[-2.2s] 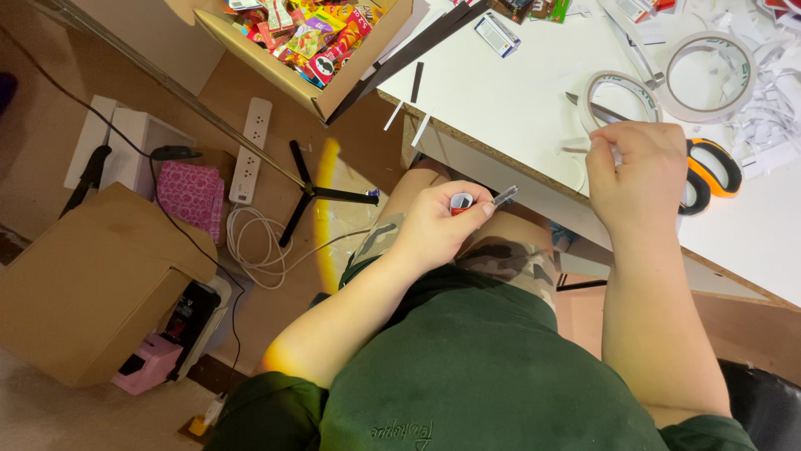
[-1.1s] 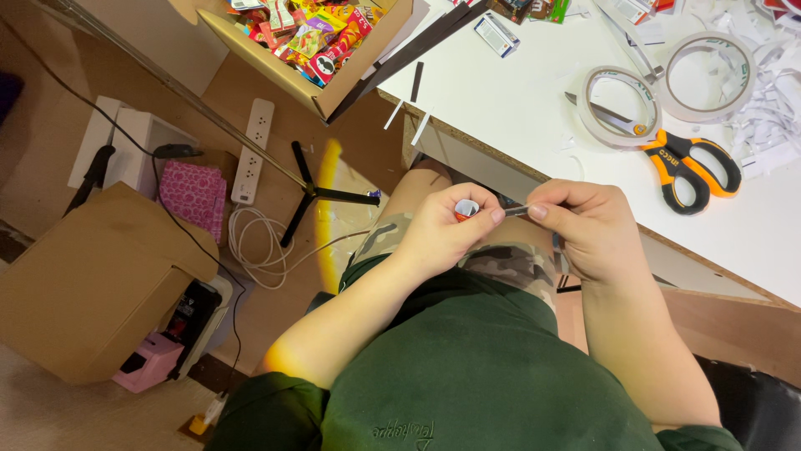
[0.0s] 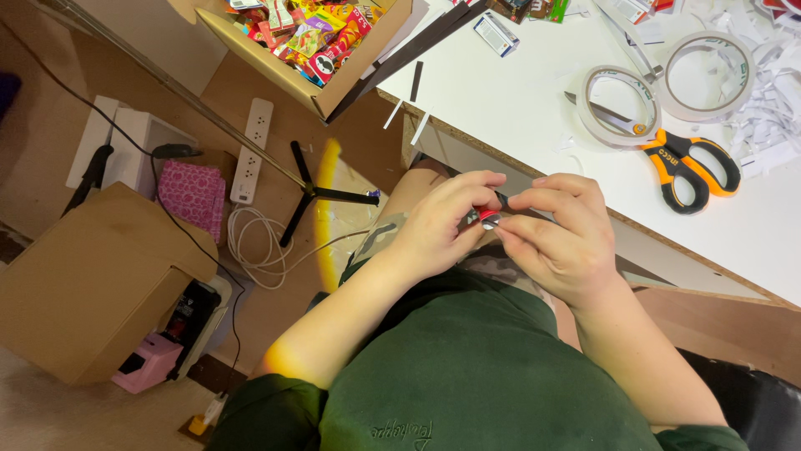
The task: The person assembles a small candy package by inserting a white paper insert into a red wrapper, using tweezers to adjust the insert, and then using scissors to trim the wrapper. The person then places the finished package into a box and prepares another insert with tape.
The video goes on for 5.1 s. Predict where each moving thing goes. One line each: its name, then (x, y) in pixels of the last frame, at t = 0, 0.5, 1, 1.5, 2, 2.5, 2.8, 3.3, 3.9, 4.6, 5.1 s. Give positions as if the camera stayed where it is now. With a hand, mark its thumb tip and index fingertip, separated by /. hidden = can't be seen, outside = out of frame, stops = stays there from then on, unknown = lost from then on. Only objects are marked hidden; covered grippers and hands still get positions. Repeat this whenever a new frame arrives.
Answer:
small red candy wrapper tube with white insert: (488, 218) (490, 212) (500, 210) (497, 214) (498, 214) (487, 208) (493, 215) (490, 215) (493, 221) (485, 207) (484, 201)
left hand: (489, 217)/(497, 205) (488, 211)/(497, 195) (495, 211)/(506, 196) (493, 210)/(504, 198) (493, 214)/(506, 200) (479, 210)/(494, 191) (491, 214)/(504, 197) (490, 211)/(504, 196) (495, 219)/(504, 203) (485, 209)/(493, 191) (482, 206)/(501, 179)
right hand: (501, 222)/(504, 222) (501, 220)/(505, 219) (514, 218)/(514, 218) (516, 216)/(515, 218) (520, 215)/(519, 221) (523, 221)/(521, 229) (511, 212)/(513, 217) (494, 215)/(501, 217) (502, 232)/(501, 195) (519, 212)/(522, 201) (607, 147)/(603, 140)

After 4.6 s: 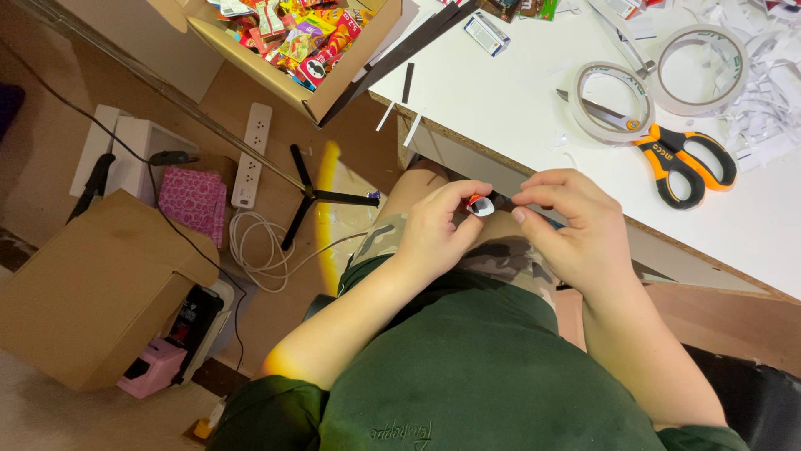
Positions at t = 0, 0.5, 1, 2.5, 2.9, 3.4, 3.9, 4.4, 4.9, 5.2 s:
small red candy wrapper tube with white insert: (479, 205) (478, 200) (492, 170) (473, 173) (469, 181) (468, 190) (473, 196) (470, 203) (467, 210) (465, 211)
long pale tweezers: (621, 34) (621, 34) (621, 34) (621, 124) (590, 195) (535, 210) (527, 223) (540, 242) (538, 248) (547, 252)
left hand: (480, 208)/(486, 190) (477, 205)/(495, 177) (495, 176)/(501, 145) (474, 173)/(478, 156) (487, 179)/(474, 171) (495, 186)/(474, 183) (496, 195)/(477, 190) (508, 201)/(473, 197) (509, 207)/(467, 201) (510, 207)/(465, 202)
right hand: (514, 210)/(517, 199) (601, 142)/(597, 136) (620, 61)/(630, 41) (640, 128)/(631, 113) (652, 234)/(604, 201) (523, 232)/(528, 193) (516, 240)/(509, 221) (534, 258)/(526, 239) (529, 259)/(520, 247) (537, 261)/(531, 244)

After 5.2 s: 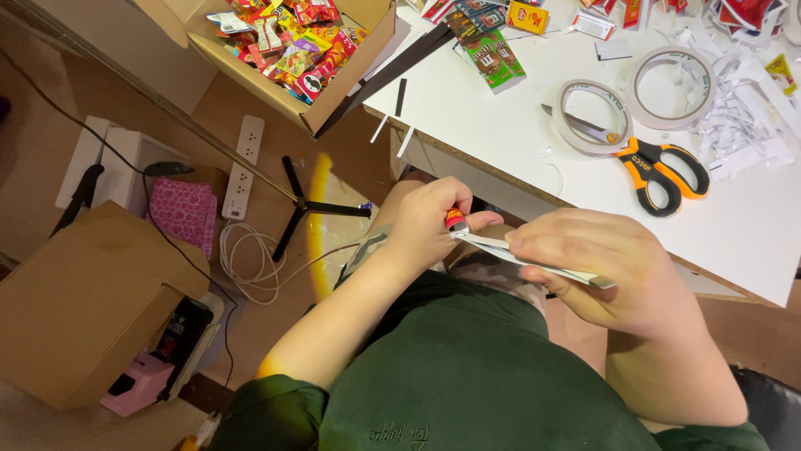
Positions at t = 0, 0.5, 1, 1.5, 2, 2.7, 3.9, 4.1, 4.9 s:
long pale tweezers: (532, 258) (534, 260) (522, 254) (516, 249) (525, 251) (519, 240) (580, 201) (571, 209) (538, 260)
left hand: (498, 218)/(456, 214) (499, 220)/(457, 215) (495, 215)/(455, 215) (494, 214)/(460, 217) (496, 217)/(458, 219) (490, 220)/(461, 222) (448, 200)/(462, 202) stops
right hand: (524, 269)/(518, 253) (530, 271)/(522, 254) (515, 268)/(506, 247) (507, 255)/(490, 244) (517, 265)/(509, 248) (505, 248)/(484, 226) (502, 208)/(499, 188) (489, 218)/(503, 196) (467, 223)/(488, 216)

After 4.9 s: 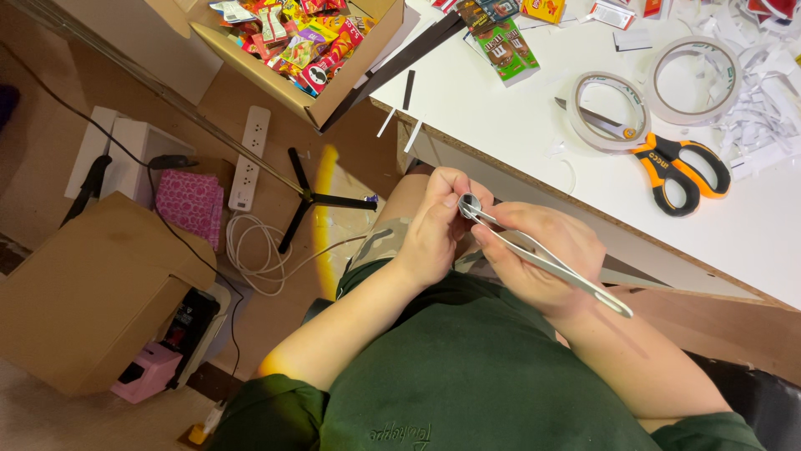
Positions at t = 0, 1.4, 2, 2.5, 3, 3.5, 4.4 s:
long pale tweezers: (551, 261) (584, 215) (581, 211) (591, 200) (588, 201) (569, 220) (562, 223)
right hand: (477, 221)/(499, 214) (498, 209)/(512, 209) (500, 205)/(516, 205) (513, 195)/(522, 201) (509, 199)/(517, 206) (490, 199)/(504, 203) (472, 212)/(485, 214)

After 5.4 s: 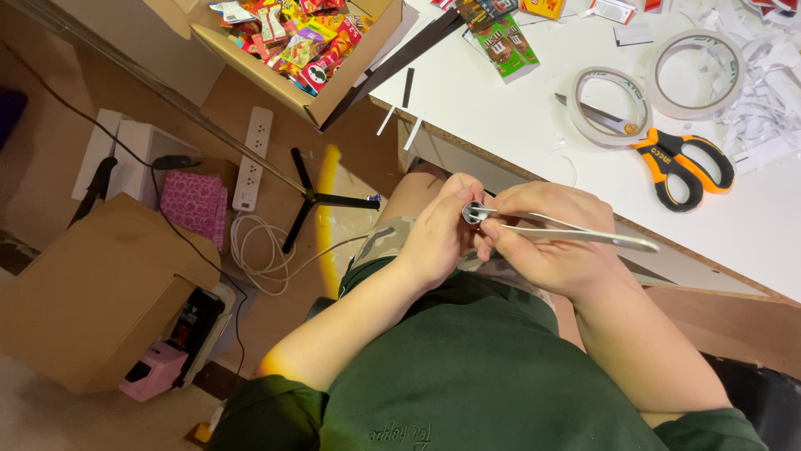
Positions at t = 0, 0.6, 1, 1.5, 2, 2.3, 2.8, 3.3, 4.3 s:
long pale tweezers: (566, 229) (573, 226) (573, 227) (563, 235) (549, 256) (575, 241) (601, 199) (590, 224) (577, 250)
right hand: (483, 218)/(501, 213) (489, 212)/(510, 212) (480, 210)/(499, 215) (480, 214)/(501, 215) (478, 220)/(495, 223) (498, 209)/(507, 215) (521, 195)/(532, 201) (500, 202)/(522, 210) (491, 214)/(505, 220)

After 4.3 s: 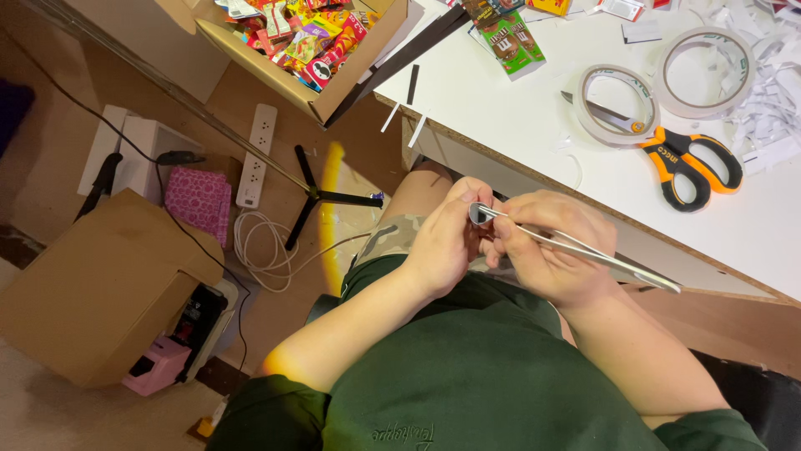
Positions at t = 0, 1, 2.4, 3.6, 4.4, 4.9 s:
small red candy wrapper tube with white insert: (479, 215) (476, 221) (493, 217) (488, 213) (482, 201) (490, 197)
long pale tweezers: (581, 249) (578, 266) (596, 164) (591, 242) (588, 234) (590, 232)
left hand: (471, 193)/(488, 206) (470, 195)/(486, 204) (479, 193)/(514, 211) (471, 196)/(509, 180) (464, 200)/(485, 170) (483, 206)/(483, 180)
right hand: (495, 212)/(509, 218) (487, 224)/(504, 229) (540, 170)/(549, 174) (505, 215)/(520, 214) (508, 202)/(528, 205) (506, 199)/(531, 198)

